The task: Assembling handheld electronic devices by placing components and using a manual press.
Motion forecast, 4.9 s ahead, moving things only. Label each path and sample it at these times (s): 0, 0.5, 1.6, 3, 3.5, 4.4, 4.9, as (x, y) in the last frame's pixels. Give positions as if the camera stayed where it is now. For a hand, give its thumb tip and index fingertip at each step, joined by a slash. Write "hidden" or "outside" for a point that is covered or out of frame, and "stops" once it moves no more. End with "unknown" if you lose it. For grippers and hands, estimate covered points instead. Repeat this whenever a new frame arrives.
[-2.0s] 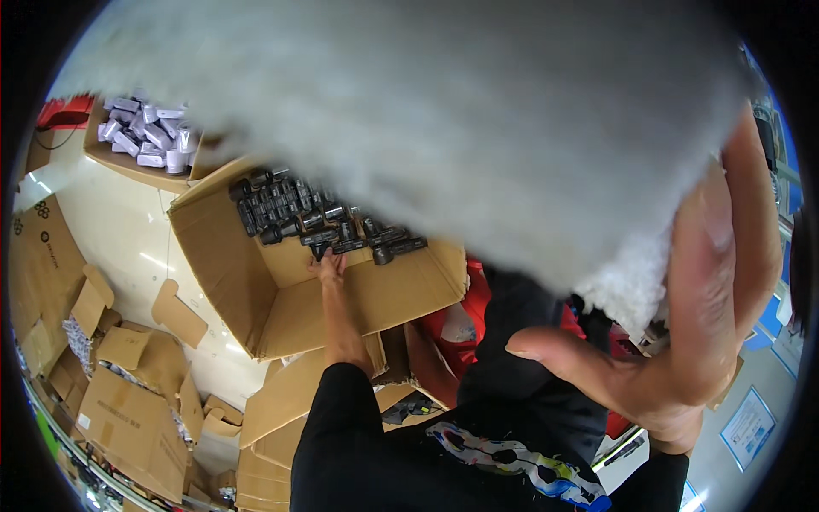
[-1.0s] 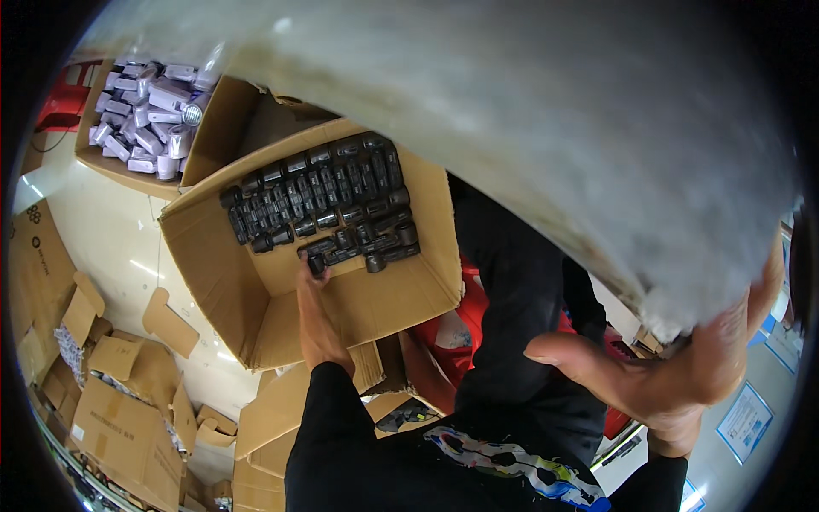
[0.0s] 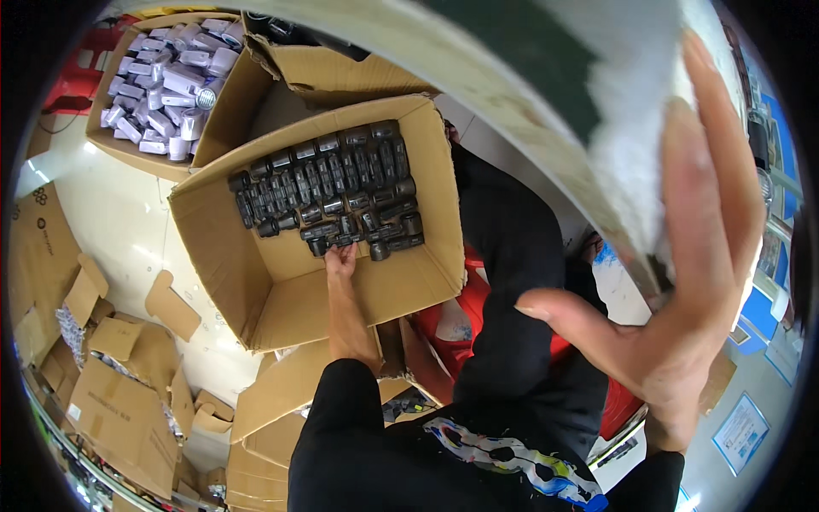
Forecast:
black handheld fan: (337, 241) hidden hidden (316, 236) stops
black handheld fan: hidden hidden (774, 169) (322, 252) (335, 257) (327, 258) (333, 264)
left hand: (332, 243)/(338, 239) (283, 253)/(274, 238) (779, 184)/(749, 119) (320, 241)/(325, 241) (332, 246)/(333, 246) (329, 252)/(333, 249) (254, 252)/(236, 243)
right hand: (545, 293)/(672, 91) (500, 287)/(590, 114) (511, 258)/(580, 33) (582, 312)/(688, 172) (587, 276)/(671, 145) (581, 282)/(670, 170) (535, 269)/(639, 151)

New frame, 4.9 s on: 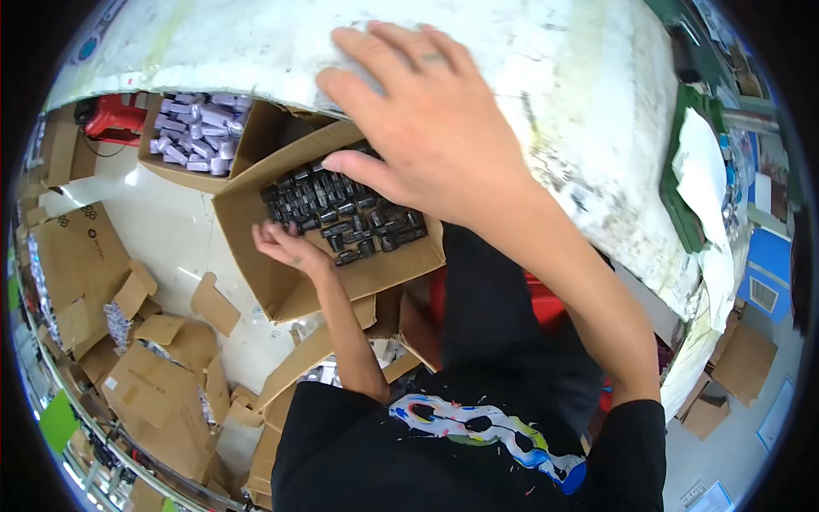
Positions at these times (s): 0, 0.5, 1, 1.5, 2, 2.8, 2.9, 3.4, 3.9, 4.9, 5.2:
black handheld fan: (689, 54) (689, 54) (661, 28) (95, 239) (276, 273) (320, 252) (314, 252) (310, 261) (318, 267) stops
left hand: (270, 228)/(259, 226) (655, 30)/(635, 1) (671, 45)/(642, 12) (86, 296)/(142, 187) (282, 273)/(278, 276) (330, 262)/(322, 261) (323, 262)/(315, 260) (308, 276)/(306, 263) (317, 274)/(317, 264) (326, 271)/(308, 266) (343, 281)/(326, 275)
right hand: (342, 154)/(333, 84) (326, 147)/(321, 88) (299, 144)/(305, 87) (292, 142)/(292, 99) (315, 167)/(312, 72) (395, 215)/(387, 64) (382, 212)/(371, 54) (388, 221)/(398, 57) (399, 219)/(409, 54) (401, 210)/(385, 50) (362, 203)/(320, 61)

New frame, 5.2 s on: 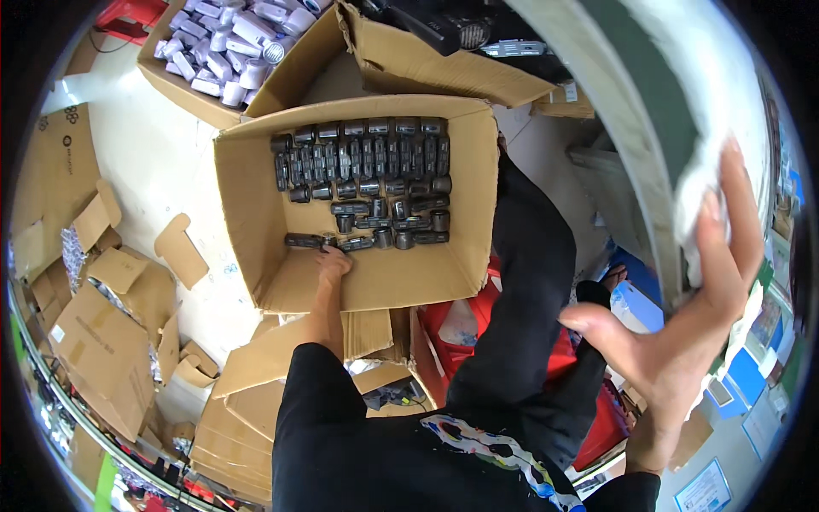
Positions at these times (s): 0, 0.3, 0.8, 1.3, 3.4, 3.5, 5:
black handheld fan: hidden hidden hidden (599, 502) (614, 325) (612, 327) (599, 357)
round blue cap: hidden hidden hidden hidden (731, 356) (731, 356) (690, 407)
left hand: (344, 257)/(325, 244) (403, 267)/(395, 265) (436, 298)/(427, 298) (517, 341)/(523, 311) (687, 412)/(686, 387) (684, 414)/(685, 392) (669, 407)/(657, 421)
right hand: (561, 316)/(710, 174) (564, 274)/(657, 176) (573, 257)/(679, 163) (558, 390)/(575, 374) (727, 361)/(733, 353) (729, 352)/(734, 346) (680, 418)/(691, 414)

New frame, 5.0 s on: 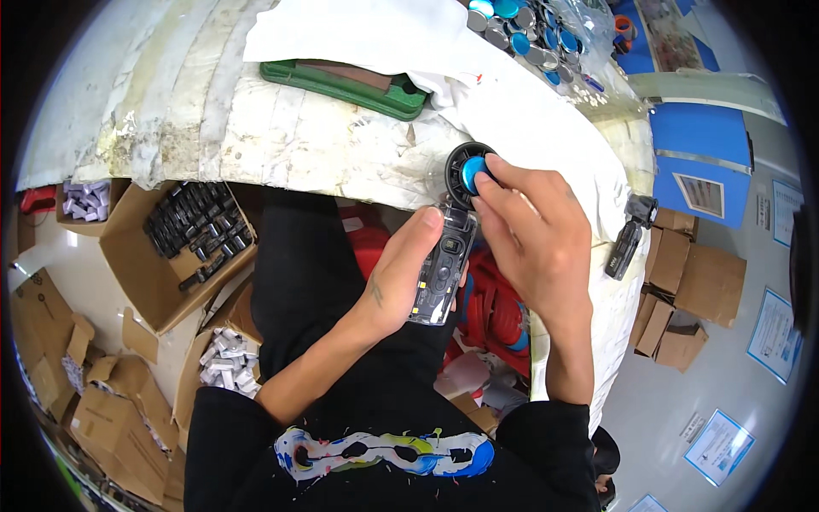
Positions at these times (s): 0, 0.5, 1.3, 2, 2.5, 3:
black handheld fan: (449, 237) (441, 241) (342, 157) (376, 47) (380, 39) (383, 36)
round blue cap: (475, 174) (470, 164) (415, 56) outside outside hidden
left hand: (423, 204)/(463, 245) (421, 199)/(466, 236) (336, 140)/(445, 146) (344, 18)/(428, 47) (350, 8)/(426, 44) (349, 6)/(426, 40)
right hand: (487, 208)/(487, 182) (491, 221)/(484, 173) (605, 206)/(556, 136) unknown

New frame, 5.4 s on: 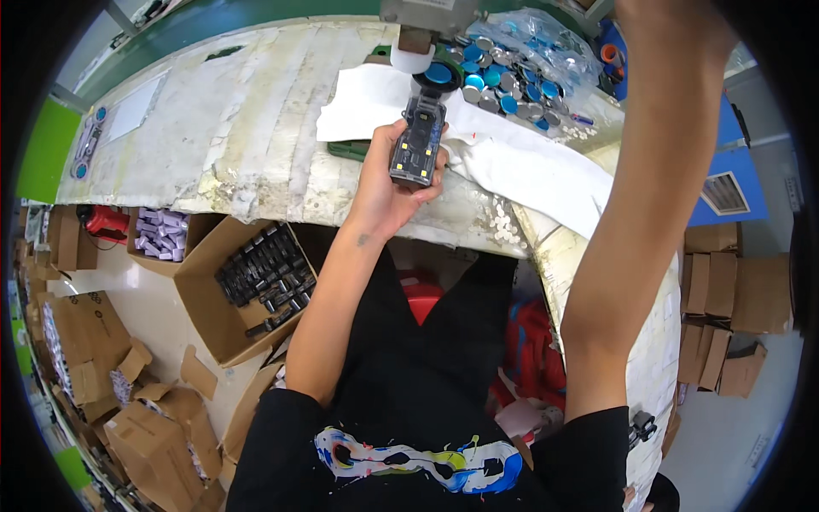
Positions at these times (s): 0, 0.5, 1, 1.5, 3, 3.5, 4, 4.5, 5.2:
black handheld fan: (422, 125) (423, 127) (426, 129) (393, 169) (273, 157) (283, 136) (249, 134) stops
black handheld fan: hidden (648, 250) hidden hidden (650, 245) (659, 252) (640, 232) (474, 224) (456, 241)
round blue cap: (439, 73) (438, 74) (438, 77) (400, 102) (273, 108) (285, 96) (254, 92) stops
round blue cap: hidden hidden hidden hidden hidden hidden hidden (546, 122) (565, 175)
left hand: (398, 122)/(446, 129) (399, 124)/(447, 130) (403, 123)/(445, 136) (422, 203)/(412, 162) (230, 152)/(294, 141) (261, 130)/(298, 130) (287, 166)/(299, 159) (448, 191)/(489, 228) (435, 209)/(472, 242)

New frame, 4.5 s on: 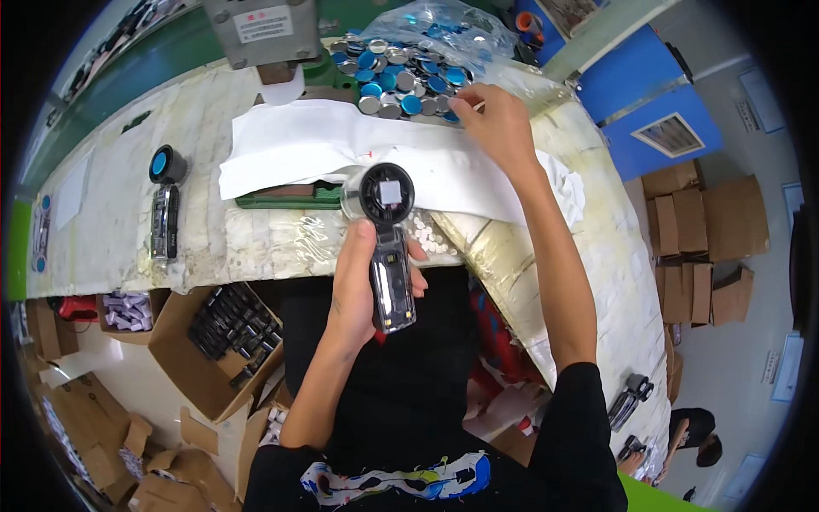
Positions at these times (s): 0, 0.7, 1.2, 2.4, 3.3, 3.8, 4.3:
black handheld fan: (388, 247) (374, 268) (396, 269) (390, 288) (390, 289) (343, 287) (335, 287)
round blue cap: (454, 111) (484, 164) (484, 165) (388, 235) (393, 232) (343, 210) (323, 227)
left hand: (353, 220)/(408, 245) (345, 241)/(394, 263) (368, 236)/(418, 247) (369, 256)/(415, 279) (367, 255)/(417, 283) (316, 246)/(383, 250) (296, 289)/(375, 298)
right hand: (454, 103)/(462, 101) (498, 173)/(496, 169) (492, 176)/(494, 164) (406, 249)/(395, 232) (427, 274)/(394, 240) (371, 245)/(372, 181) (347, 262)/(349, 191)

